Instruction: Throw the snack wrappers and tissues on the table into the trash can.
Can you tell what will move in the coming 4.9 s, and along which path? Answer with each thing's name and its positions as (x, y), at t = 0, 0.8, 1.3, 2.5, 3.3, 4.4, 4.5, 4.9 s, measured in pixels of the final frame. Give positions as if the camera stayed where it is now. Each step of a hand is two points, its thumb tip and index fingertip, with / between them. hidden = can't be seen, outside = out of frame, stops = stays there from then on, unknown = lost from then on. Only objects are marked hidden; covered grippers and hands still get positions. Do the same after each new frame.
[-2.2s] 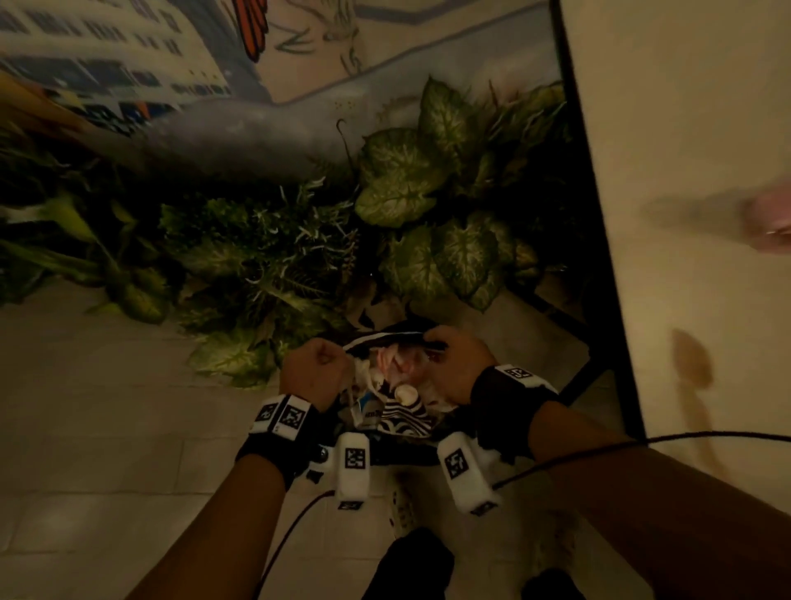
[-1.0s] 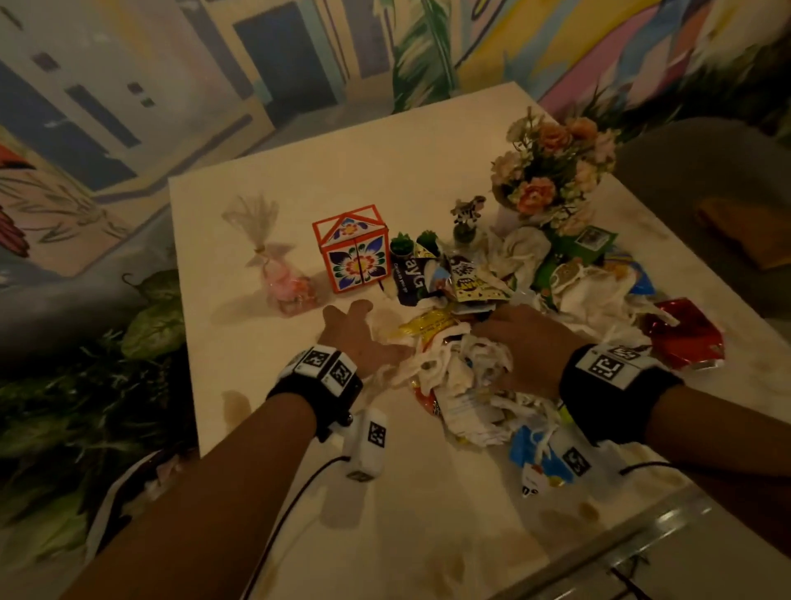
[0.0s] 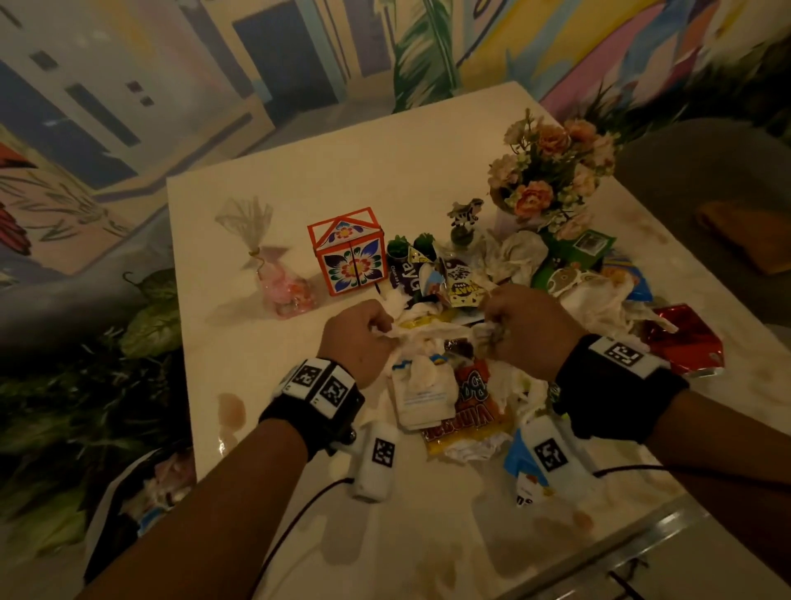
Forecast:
white tissue strip: (408, 330) (311, 322) (301, 335) (49, 503) (143, 497) hidden hidden hidden
bunch of shredded white tissues: (484, 332) (489, 280) (459, 270) (156, 460) (219, 477) hidden hidden hidden
left hand: (398, 337)/(389, 333) (283, 322)/(274, 313) (277, 326)/(267, 319) (73, 517)/(63, 514) (190, 516)/(191, 508) (175, 368)/(182, 363) (230, 362)/(234, 356) (409, 378)/(388, 331)
right hand: (492, 342)/(494, 337) (506, 275)/(512, 267) (426, 239)/(438, 228) (115, 465)/(106, 462) (191, 486)/(216, 463) (280, 407)/(285, 388) (358, 391)/(360, 373) (513, 414)/(501, 370)

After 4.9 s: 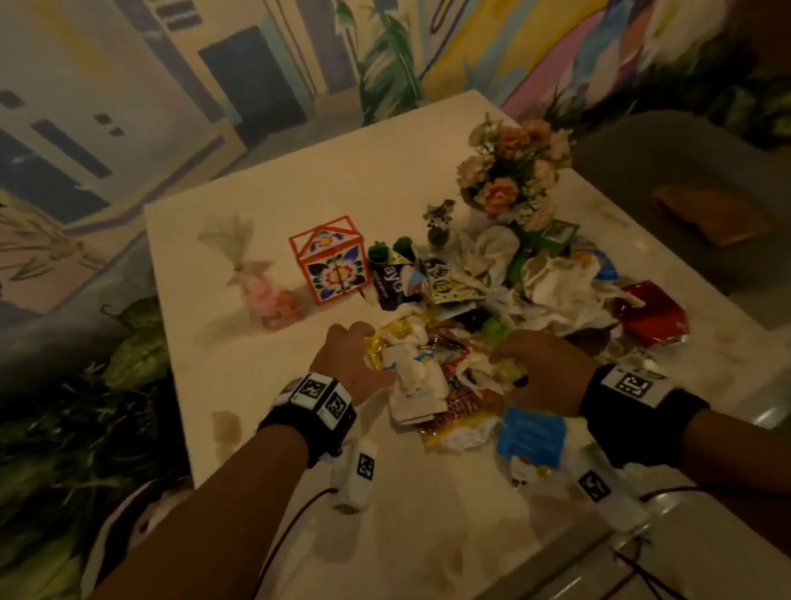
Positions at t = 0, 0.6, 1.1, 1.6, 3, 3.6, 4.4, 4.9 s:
folded white paper wrapper: (417, 385) (428, 371) (419, 375) (406, 381) (75, 491) (164, 542) (158, 550) hidden
small blue snack wrapper: (531, 440) (531, 440) (509, 444) (538, 464) (89, 510) (174, 535) (135, 551) (90, 569)
left hand: (398, 375)/(374, 333) (444, 403)/(419, 314) (434, 403)/(416, 353) (418, 391)/(398, 351) (88, 475)/(55, 481) (154, 543)/(146, 521) (151, 526)/(138, 513) (104, 420)/(96, 417)
right hand: (500, 397)/(485, 358) (508, 460)/(458, 389) (514, 446)/(485, 416) (505, 459)/(511, 433) (76, 485)/(82, 465) (180, 524)/(173, 522) unknown

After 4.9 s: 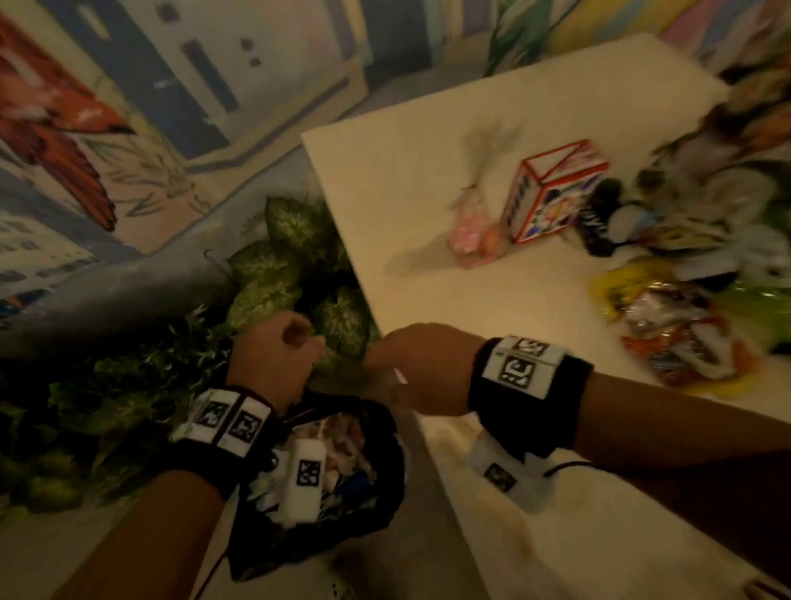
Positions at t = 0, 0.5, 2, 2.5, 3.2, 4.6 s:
orange and yellow snack bag: (674, 334) (674, 334) (710, 331) (767, 312) outside outside
left hand: (320, 340)/(310, 337) (614, 318)/(583, 266) (693, 302)/(674, 262) (688, 298)/(679, 269) (648, 281)/(632, 281) (732, 383)/(723, 381)
right hand: (379, 391)/(367, 375) (750, 366)/(709, 333) (736, 382)/(694, 374) outside outside outside

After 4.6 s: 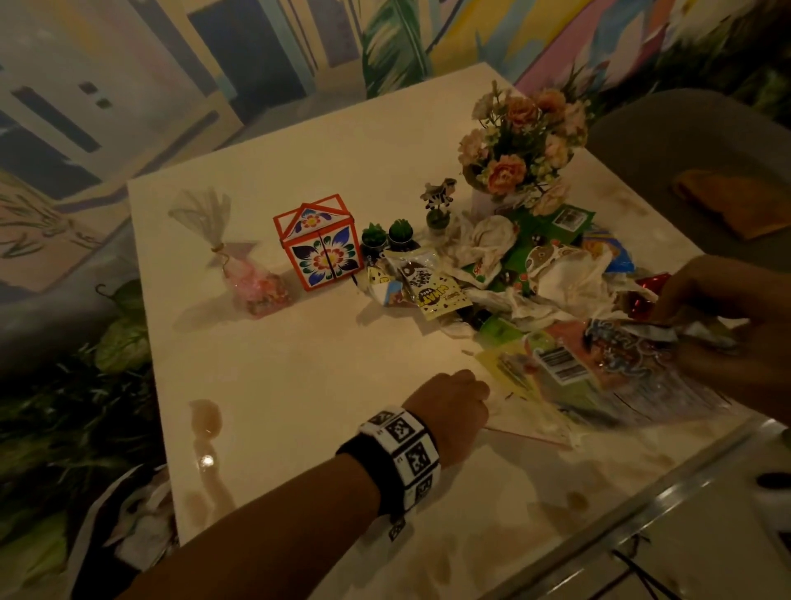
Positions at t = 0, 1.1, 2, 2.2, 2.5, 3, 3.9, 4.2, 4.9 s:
orange and yellow snack bag: (606, 371) (131, 378) (143, 516) (173, 508) (192, 504) (163, 506) (124, 527) stops
small white paper scrap: hidden outside (113, 509) (123, 502) (133, 500) hidden hidden hidden hidden
green plastic bottle: (501, 332) (501, 332) (501, 332) (501, 332) (501, 332) (501, 332) (501, 332) (505, 334) (515, 341)
left hand: (470, 424)/(474, 420) outside (116, 515)/(119, 513) (139, 513)/(141, 509) (160, 518)/(157, 510) (106, 515)/(114, 499) (134, 363)/(140, 361) (289, 326)/(291, 311) (399, 326)/(406, 258)
right hand: (677, 351)/(659, 328) (153, 320)/(134, 309) (157, 486)/(148, 490) (170, 489)/(184, 473) (185, 476)/(200, 465) (170, 489)/(185, 468) (236, 428)/(244, 406) (444, 370)/(448, 347) (517, 365)/(508, 299)

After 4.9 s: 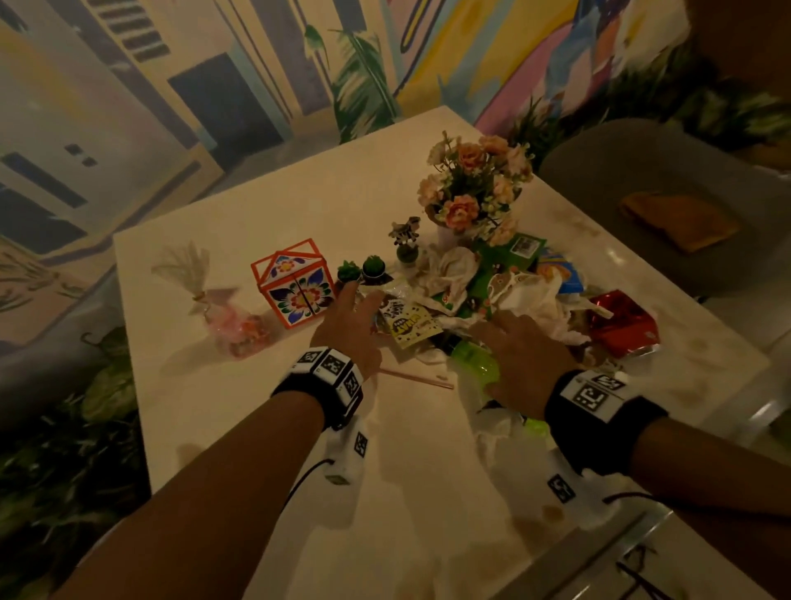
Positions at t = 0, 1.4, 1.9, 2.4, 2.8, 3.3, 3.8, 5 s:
yellow and blue snack wrapper: (403, 320) (326, 312) (104, 391) outside (67, 597) (136, 582) (157, 557) hidden
green plastic bottle: (480, 365) (468, 253) (261, 325) outside (77, 570) (133, 558) (158, 546) outside
left hand: (375, 357)/(377, 293) (333, 343)/(320, 351) (122, 422)/(114, 431) outside outside outside/(114, 592) (147, 584)/(144, 569) (50, 487)/(38, 488)
right hand: (483, 387)/(471, 325) (459, 278)/(459, 257) (291, 341)/(292, 326) (26, 541)/(56, 492) (79, 580)/(117, 542) (136, 579)/(153, 543) (163, 550)/(181, 519) (192, 516)/(208, 482)

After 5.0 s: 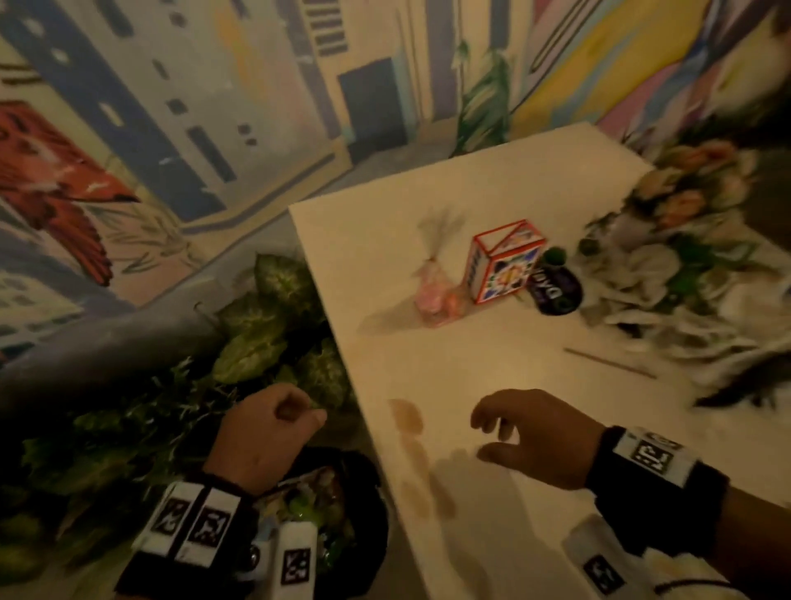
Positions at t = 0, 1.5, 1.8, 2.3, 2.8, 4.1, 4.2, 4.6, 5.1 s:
thin wooden stick: (609, 362) (607, 347) (588, 305) hidden hidden (699, 208) (693, 178) (672, 180) (470, 176)
large bunch of torn tissues with green wrapper: (686, 303) (688, 298) (689, 297) (703, 284) (744, 276) (745, 272) (747, 268) (732, 275) (683, 272)
left hand: (322, 413)/(310, 412) (585, 355)/(577, 339) (611, 329)/(579, 298) (652, 338)/(616, 326) (620, 332)/(625, 327) (699, 265)/(727, 260) (700, 242)/(703, 241) (672, 239)/(668, 239) (499, 249)/(488, 245)
right hand: (470, 455)/(466, 429) (713, 332)/(680, 275) (723, 310)/(692, 273) (757, 283)/(767, 280) (785, 236)/outside (732, 241)/(713, 220) (757, 241)/(746, 221) (732, 250)/(723, 233) (668, 224)/(677, 199)

